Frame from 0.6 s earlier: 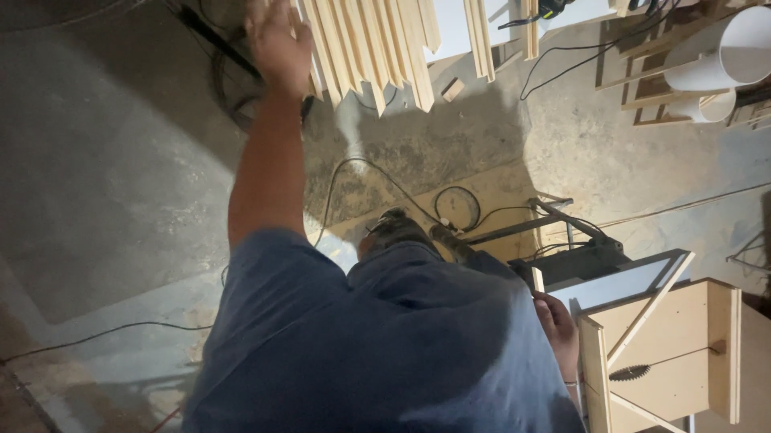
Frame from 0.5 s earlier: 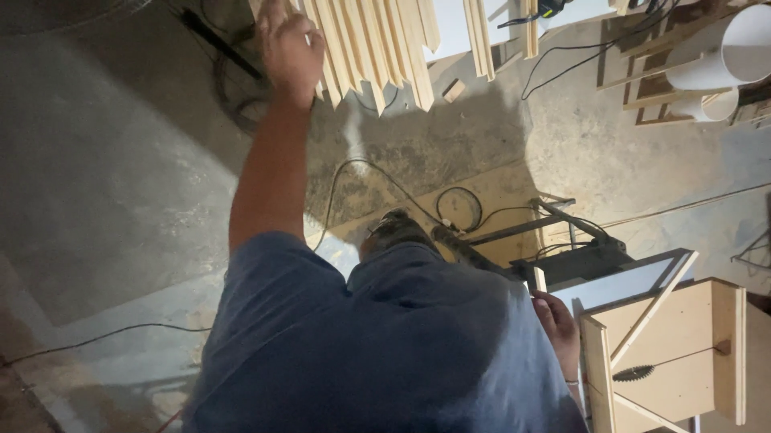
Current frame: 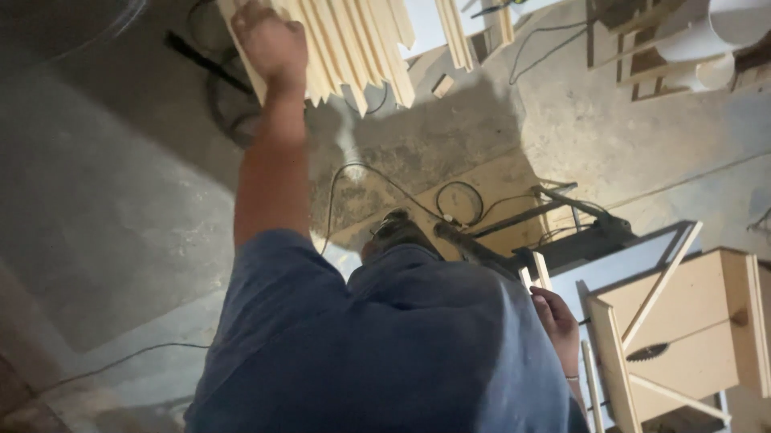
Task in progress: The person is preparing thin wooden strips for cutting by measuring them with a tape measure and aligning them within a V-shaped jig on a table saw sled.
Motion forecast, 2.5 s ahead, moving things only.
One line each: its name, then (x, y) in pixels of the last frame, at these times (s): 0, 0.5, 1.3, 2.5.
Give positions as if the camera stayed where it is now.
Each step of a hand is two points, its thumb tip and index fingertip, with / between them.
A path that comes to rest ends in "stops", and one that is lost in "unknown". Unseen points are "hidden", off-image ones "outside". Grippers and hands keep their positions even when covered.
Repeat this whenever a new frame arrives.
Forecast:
thin pale wooden strip with mitered ends: (240, 36) (517, 68) (685, 380) (588, 338)
left hand: (281, 20)/(269, 11) (492, 139)/(488, 138) (691, 391)/(676, 374) (593, 351)/(596, 344)
right hand: (539, 298)/(532, 292) (563, 312)/(561, 297) outside/(566, 431) outside

